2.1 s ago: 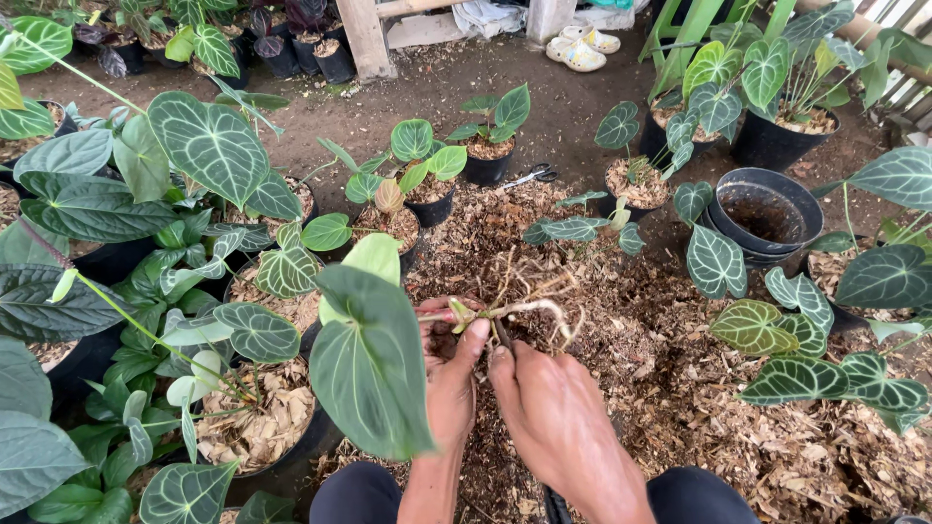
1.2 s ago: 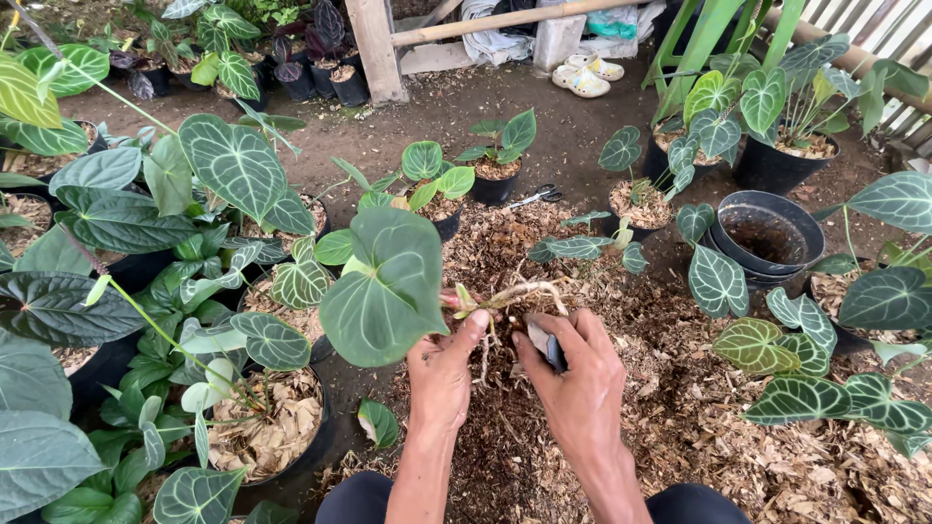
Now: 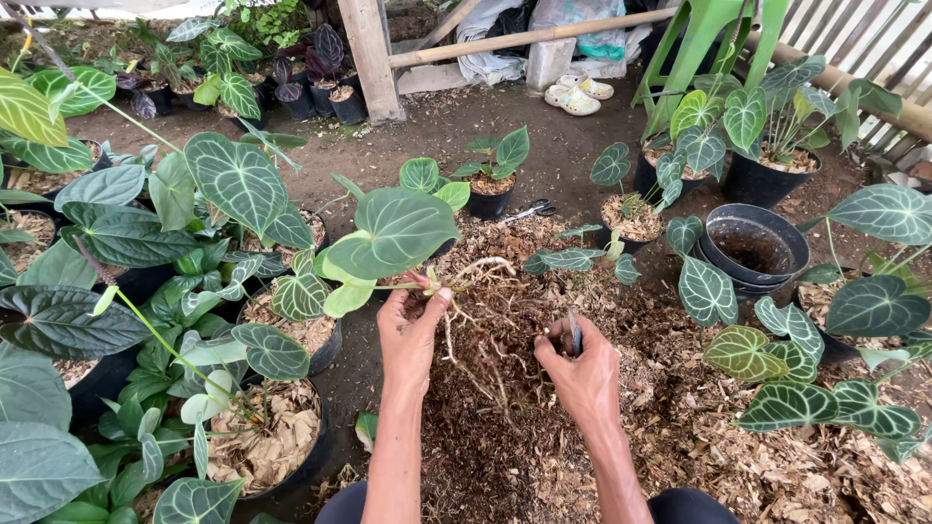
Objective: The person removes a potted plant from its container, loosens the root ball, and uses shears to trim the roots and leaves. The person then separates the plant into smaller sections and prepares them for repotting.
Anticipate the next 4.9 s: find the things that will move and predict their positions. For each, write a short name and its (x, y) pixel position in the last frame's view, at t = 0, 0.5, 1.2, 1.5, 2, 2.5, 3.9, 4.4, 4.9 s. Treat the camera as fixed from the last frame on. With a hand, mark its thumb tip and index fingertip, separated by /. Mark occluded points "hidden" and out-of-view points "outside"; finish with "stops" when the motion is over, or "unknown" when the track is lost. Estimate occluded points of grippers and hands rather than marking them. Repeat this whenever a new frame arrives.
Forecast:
bare-root anthurium plant: (408, 271) (392, 248) (357, 286) (313, 308) (335, 339) (394, 335) (572, 317) (577, 324) (585, 324)
dark utility knife: (572, 335) (581, 336) (553, 346) (523, 364) (442, 417) (460, 438) (588, 486) (580, 481) (580, 481)
left hand: (447, 295)/(436, 286) (423, 275)/(412, 271) (392, 312)/(384, 296) (373, 310)/(365, 290) (402, 349)/(399, 336) (436, 359)/(431, 345) (565, 356)/(555, 350) (568, 361)/(564, 353) (556, 324)/(554, 313)
right hand: (545, 342)/(555, 341) (559, 343)/(570, 344) (536, 355)/(543, 353) (512, 372)/(519, 367) (436, 431)/(438, 421) (458, 453)/(458, 444) (590, 476)/(597, 467) (602, 441)/(604, 435) (580, 355)/(588, 341)

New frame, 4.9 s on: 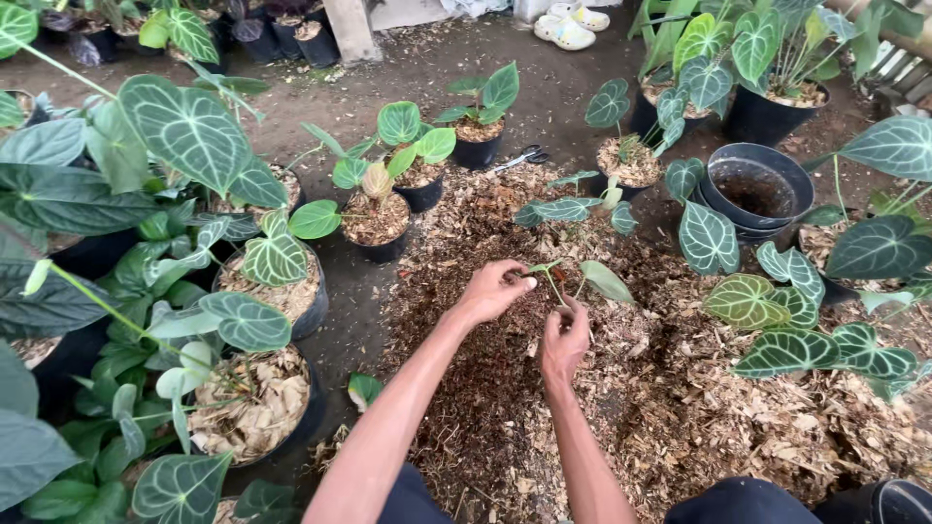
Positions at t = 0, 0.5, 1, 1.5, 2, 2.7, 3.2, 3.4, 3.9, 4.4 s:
bare-root anthurium plant: (564, 291) (527, 313) stops
tangled clump of brown roots: hidden hidden (394, 444) (391, 403) (434, 371) (429, 345) (444, 328) (447, 321) (436, 330) (448, 329)
left hand: (531, 285)/(528, 273) (434, 315)/(436, 289) (394, 445)/(389, 416) (371, 393)/(364, 375) (386, 355)/(383, 333) (382, 322)/(411, 312) (393, 326)/(424, 310) (400, 320)/(414, 311) (395, 323)/(420, 310) (462, 343)/(432, 301)
right hand: (556, 315)/(565, 299) (467, 332)/(470, 302) (410, 450)/(403, 437) (402, 399)/(394, 391) (443, 340)/(439, 331) (446, 321)/(443, 314) (470, 301)/(471, 284) (475, 298)/(475, 276) (464, 306)/(465, 279) (460, 300)/(464, 274)

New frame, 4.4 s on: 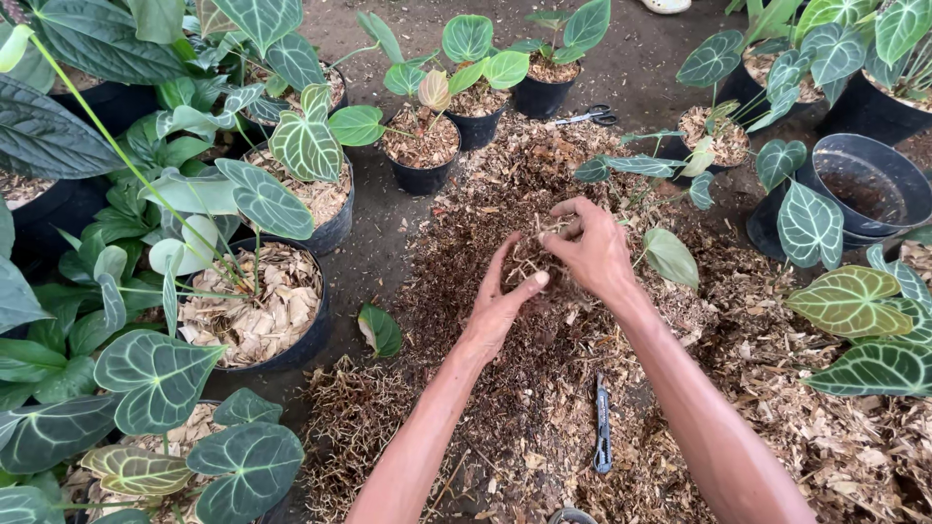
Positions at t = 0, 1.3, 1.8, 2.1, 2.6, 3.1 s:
tangled clump of brown roots: (534, 262) (470, 301) (386, 395) (375, 430) (381, 445) (341, 427)
left hand: (543, 282)/(516, 233) (387, 299)/(392, 279) (349, 339)/(348, 323) (341, 350)/(340, 336) (360, 349)/(355, 331) (461, 291)/(461, 272)
right hand: (549, 238)/(557, 213) (491, 278)/(488, 269) (407, 365)/(402, 362) (394, 395)/(391, 390) (381, 425)/(370, 412) (462, 329)/(457, 322)

